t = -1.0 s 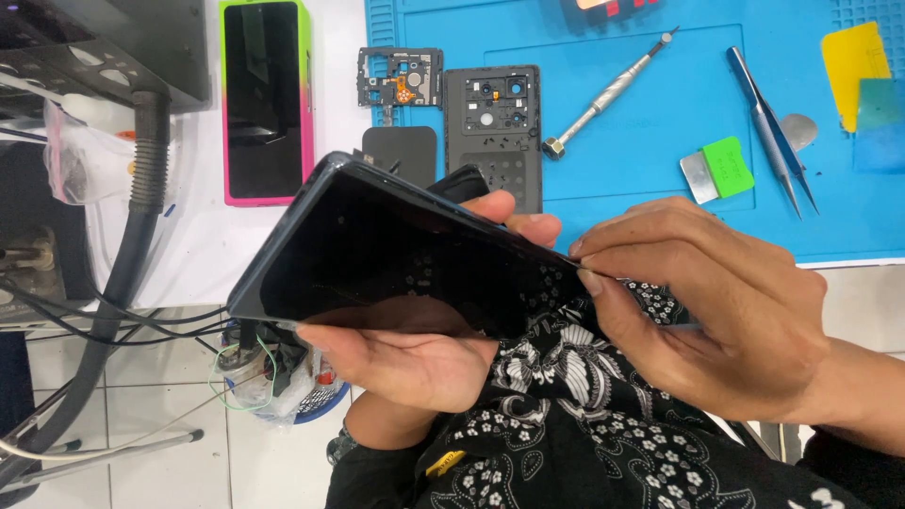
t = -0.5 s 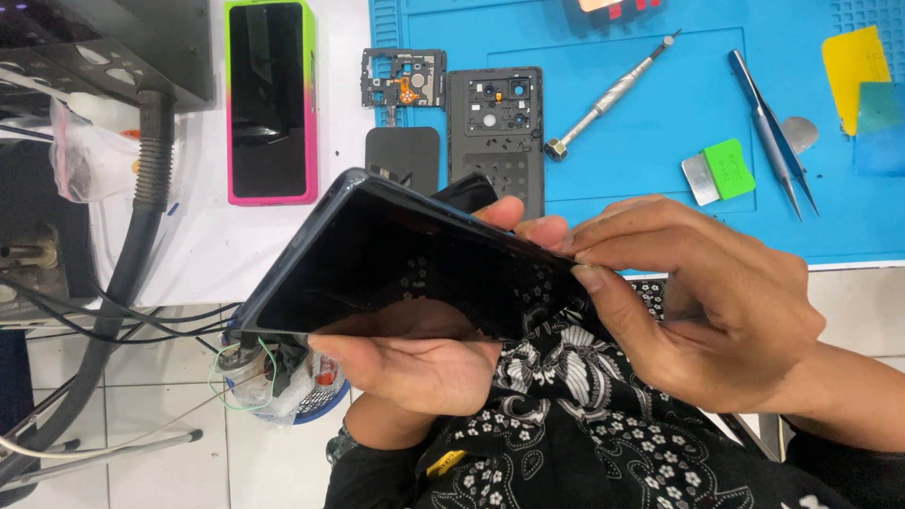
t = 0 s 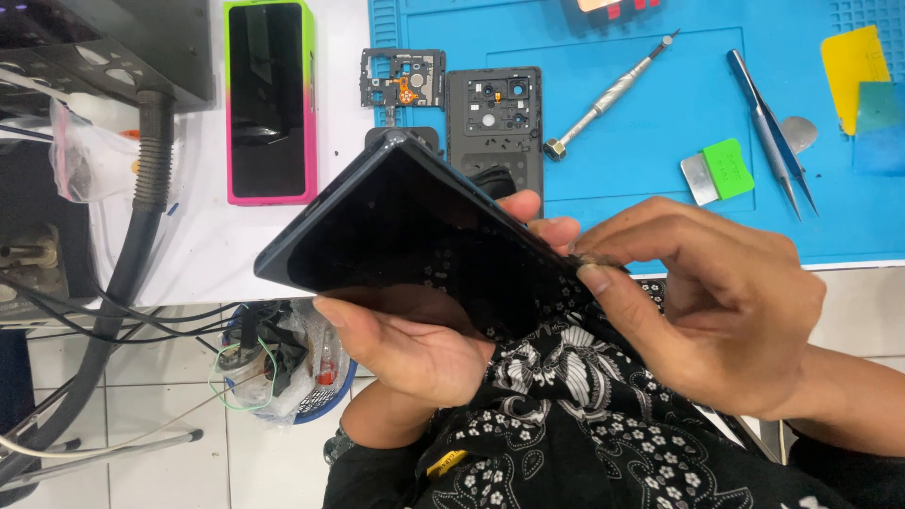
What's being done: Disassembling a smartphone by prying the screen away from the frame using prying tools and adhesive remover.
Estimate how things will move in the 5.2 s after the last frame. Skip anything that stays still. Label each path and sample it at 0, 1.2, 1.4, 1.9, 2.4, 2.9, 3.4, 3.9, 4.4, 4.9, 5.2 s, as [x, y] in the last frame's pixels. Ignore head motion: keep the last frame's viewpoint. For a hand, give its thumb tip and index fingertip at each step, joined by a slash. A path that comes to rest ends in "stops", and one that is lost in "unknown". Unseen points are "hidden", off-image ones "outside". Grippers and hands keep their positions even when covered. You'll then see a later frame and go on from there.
dark smartphone with black screen: [417, 247] [446, 249] [448, 254] [447, 255] [454, 253] [463, 256] [466, 239] [478, 246] [477, 252] [494, 228] [499, 220]
thin metal razor blade: [594, 260] [603, 270] [599, 268] [602, 267] [601, 256] [603, 261] [606, 252] [615, 260] [612, 256] [618, 236] [623, 229]
left hand: [325, 294]/[472, 187] [350, 286]/[509, 203] [349, 296]/[505, 201] [351, 298]/[474, 188] [365, 296]/[457, 182] [374, 298]/[436, 187] [375, 285]/[411, 185] [378, 285]/[439, 206] [381, 302]/[387, 211] [400, 253]/[429, 192] [411, 242]/[440, 287]
right hand: [588, 263]/[596, 258] [607, 266]/[618, 274] [603, 264]/[612, 271] [593, 268]/[601, 260] [596, 251]/[609, 255] [596, 254]/[617, 265] [595, 260]/[617, 273] [601, 264]/[619, 273] [600, 256]/[618, 265] [606, 254]/[626, 266] [608, 248]/[624, 257]

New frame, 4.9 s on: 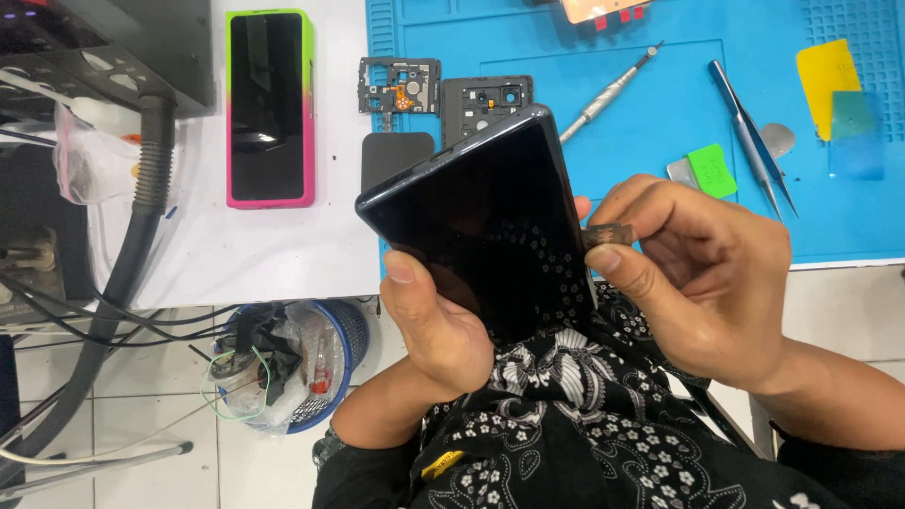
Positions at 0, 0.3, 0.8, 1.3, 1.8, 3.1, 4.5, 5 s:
dark smartphone with black screen: [488, 229] [492, 221] [496, 225] [503, 235] [507, 234] [547, 218] [574, 225] [527, 222]
thin metal razor blade: [607, 235] [609, 227] [609, 218] [619, 233] [620, 228] [649, 220] [680, 233] [773, 177]
left hand: [397, 253]/[424, 195] [407, 243]/[435, 288] [418, 250]/[466, 245] [426, 272]/[460, 288] [427, 255]/[439, 300] [517, 234]/[505, 280] [535, 219]/[515, 275] [461, 146]/[560, 151]
right hand: [595, 251]/[615, 263] [597, 246]/[613, 255] [601, 238]/[607, 245] [609, 233]/[631, 247] [608, 244]/[622, 253] [644, 223]/[658, 236] [666, 252]/[684, 261] unknown

